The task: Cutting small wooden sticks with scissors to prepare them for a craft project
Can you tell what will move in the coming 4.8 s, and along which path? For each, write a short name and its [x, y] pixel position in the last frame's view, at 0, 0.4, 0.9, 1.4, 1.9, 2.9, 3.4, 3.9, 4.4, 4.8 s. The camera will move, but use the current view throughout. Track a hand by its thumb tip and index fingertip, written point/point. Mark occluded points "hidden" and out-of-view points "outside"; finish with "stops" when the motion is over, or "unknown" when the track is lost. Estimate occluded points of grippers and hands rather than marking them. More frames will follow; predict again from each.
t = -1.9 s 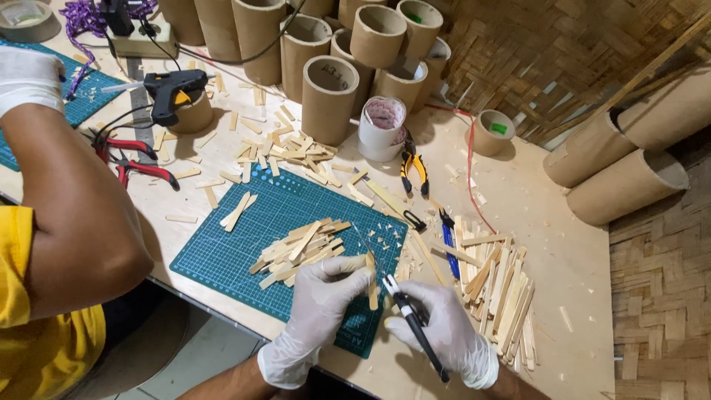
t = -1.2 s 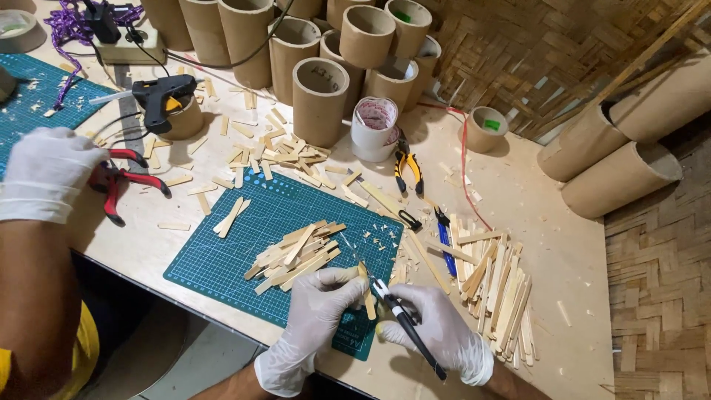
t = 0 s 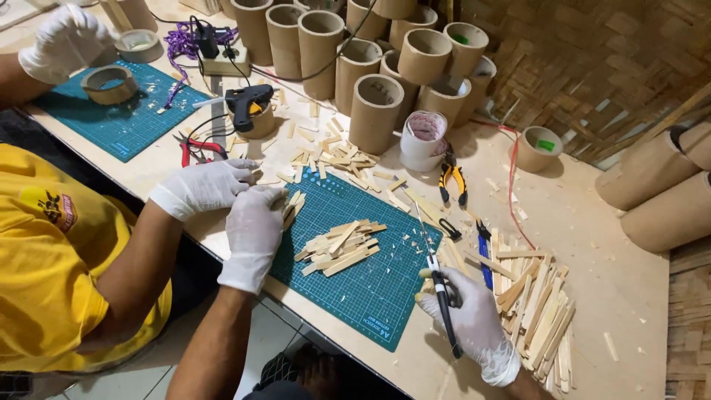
black and white scissors: [438, 280] [442, 279] [452, 263] [441, 220] [422, 215] [423, 303] stops
small flat wooden stick: hidden hidden [360, 246] [402, 255] [389, 265] [391, 276] [392, 278] stops
left hand: [283, 199]/[287, 191] [352, 248]/[349, 244] [377, 257]/[373, 245] [406, 280]/[398, 264] [398, 258]/[395, 253] [395, 266]/[397, 264] [393, 268]/[396, 273] [395, 269]/[396, 274] [396, 271]/[396, 276] [396, 272]/[395, 283]
right hand: [419, 298]/[420, 275] [421, 295]/[423, 272] [431, 291]/[428, 262] [409, 246]/[425, 213] [393, 242]/[410, 204] [404, 326]/[396, 301] [404, 323]/[397, 302] [400, 323]/[400, 307] [400, 322]/[398, 308] [403, 324]/[406, 320]

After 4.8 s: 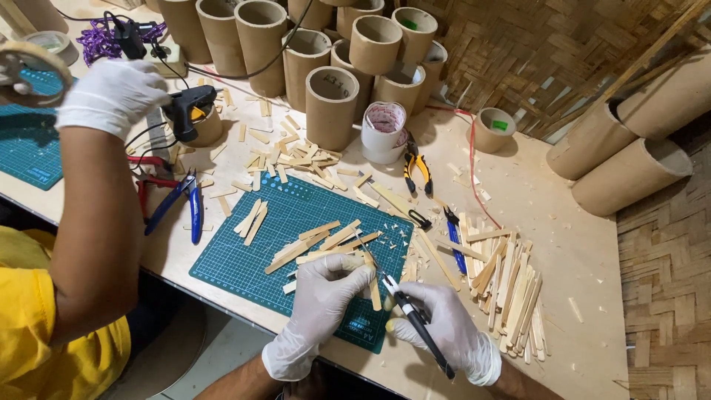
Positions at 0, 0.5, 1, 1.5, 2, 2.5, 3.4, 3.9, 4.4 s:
black and white scissors: [401, 300] [396, 299] [406, 281] [402, 297] [401, 301] [403, 301] [400, 302] stops
small flat wooden stick: [372, 282] [369, 280] [350, 248] [366, 272] [368, 277] stops
left hand: [373, 270]/[373, 282] [369, 267]/[369, 277] [356, 255]/[359, 248] [367, 266]/[364, 255] [370, 271]/[365, 260] [372, 272]/[367, 256] [370, 276]/[362, 259] [377, 277]/[376, 271] [375, 275]/[375, 271]
right hand: [386, 323]/[388, 317] [380, 319]/[397, 322] [387, 305]/[388, 284] [383, 321]/[383, 295] [380, 325]/[374, 301] [385, 320]/[379, 301] [387, 324]/[389, 315] [385, 324]/[389, 310] [384, 320]/[395, 320]

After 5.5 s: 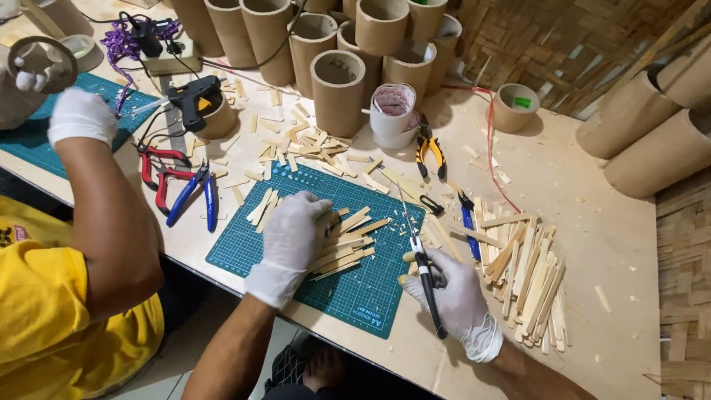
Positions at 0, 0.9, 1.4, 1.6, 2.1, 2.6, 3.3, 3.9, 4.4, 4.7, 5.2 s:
black and white scissors: [421, 262] [413, 269] [419, 261] [419, 260] [418, 266] [416, 276] [410, 280] [414, 282] [416, 283] [418, 283] [410, 278]
small flat wooden stick: hidden hidden hidden hidden [367, 232] [381, 256] [383, 263] [385, 266] stops
left hand: [334, 211]/[333, 205] [341, 224]/[342, 206] [358, 231]/[341, 228] [351, 231]/[346, 240] [375, 248]/[373, 239] [383, 258]/[384, 231] [384, 262]/[381, 240] [385, 263]/[389, 247] [386, 260]/[382, 277] [392, 267]/[392, 284] [390, 264]/[392, 252]
right hand: [400, 281]/[404, 258] [395, 290]/[397, 268] [399, 280]/[401, 261] [398, 279]/[402, 261] [401, 287]/[397, 267] [404, 303]/[394, 277] [392, 306]/[389, 283] [398, 305]/[400, 295] [400, 299]/[404, 297] [398, 302]/[399, 287] [395, 296]/[404, 297]

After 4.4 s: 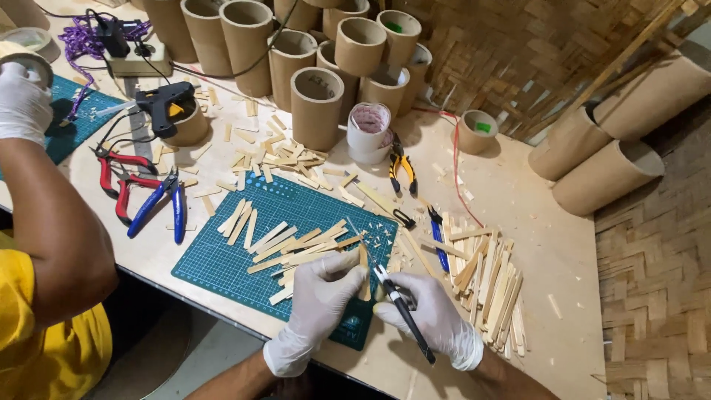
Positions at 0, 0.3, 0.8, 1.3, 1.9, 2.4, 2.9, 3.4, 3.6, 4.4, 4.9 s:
black and white scissors: [392, 292] [394, 292] [386, 288] [398, 274] [387, 292] [387, 296] [386, 294] [390, 298] [388, 297] [387, 297] [398, 277]
small flat wooden stick: [364, 272] [369, 282] [366, 278] [340, 257] [355, 271] [359, 275] [363, 279] [364, 283] [362, 283] [366, 286] [350, 276]
left hand: [363, 270]/[360, 287] [369, 278]/[369, 294] [367, 275]/[368, 263] [351, 261]/[357, 248] [358, 266]/[358, 256] [359, 272]/[357, 255] [362, 274]/[357, 259] [363, 278]/[358, 261] [364, 277]/[362, 262] [367, 280]/[370, 271] [352, 272]/[358, 264]
right hand: [377, 309]/[381, 307] [376, 311]/[376, 297] [372, 306]/[381, 307] [375, 294]/[380, 277] [371, 318]/[368, 292] [370, 321]/[365, 297] [371, 320]/[368, 300] [375, 317]/[376, 305] [373, 317]/[374, 306] [373, 316]/[385, 315] [376, 294]/[378, 272]

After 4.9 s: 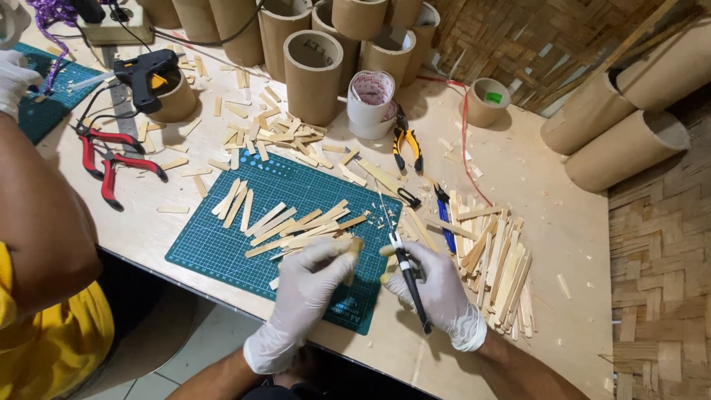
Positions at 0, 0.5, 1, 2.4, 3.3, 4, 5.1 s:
black and white scissors: [402, 260] [393, 271] [391, 281] [390, 280] [400, 262] [402, 259] [402, 256]
small flat wooden stick: [352, 260] [272, 212] [356, 265] [360, 268] [244, 211] [225, 202] hidden
left hand: [354, 256]/[360, 248] [282, 221]/[285, 198] [359, 258]/[361, 242] [360, 258]/[371, 252] [261, 205]/[261, 193] [236, 208]/[228, 192] [323, 238]/[312, 238]
right hand: [379, 278]/[382, 256] [375, 292]/[373, 261] [375, 312]/[362, 278] [374, 305]/[379, 290] [377, 283]/[377, 255] [379, 277]/[381, 248] [381, 273]/[385, 244]

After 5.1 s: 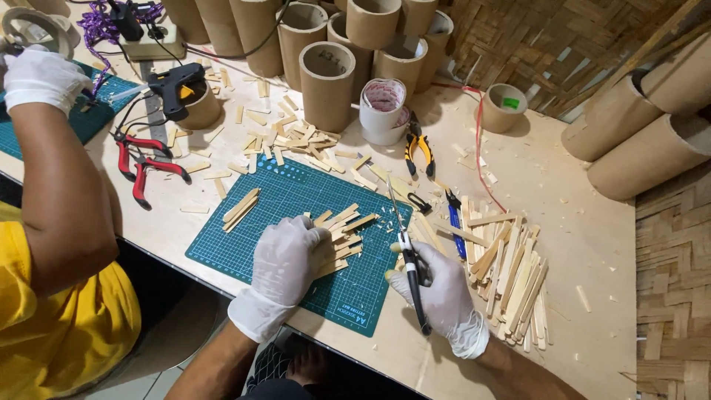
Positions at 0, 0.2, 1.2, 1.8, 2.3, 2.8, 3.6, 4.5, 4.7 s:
black and white scissors: [409, 260] [408, 259] [408, 258] [407, 257] [407, 257] [406, 260] [424, 246] [393, 285] [392, 286]
small flat wooden stick: hidden hidden hidden hidden hidden [322, 230] [391, 287] [364, 267] [365, 267]
left hand: [333, 241]/[323, 241] [326, 231]/[324, 231] [249, 203]/[251, 187] [244, 215]/[237, 213] [317, 226]/[311, 216] [322, 234]/[323, 228] [398, 286]/[396, 288] [367, 259]/[370, 252] [365, 261]/[365, 251]
right hand: [387, 276]/[392, 248] [387, 275]/[392, 248] [387, 276]/[391, 248] [388, 276]/[393, 248] [387, 277]/[395, 245] [386, 276]/[393, 249] [400, 270]/[399, 241] [375, 307]/[374, 278] [374, 307]/[373, 277]

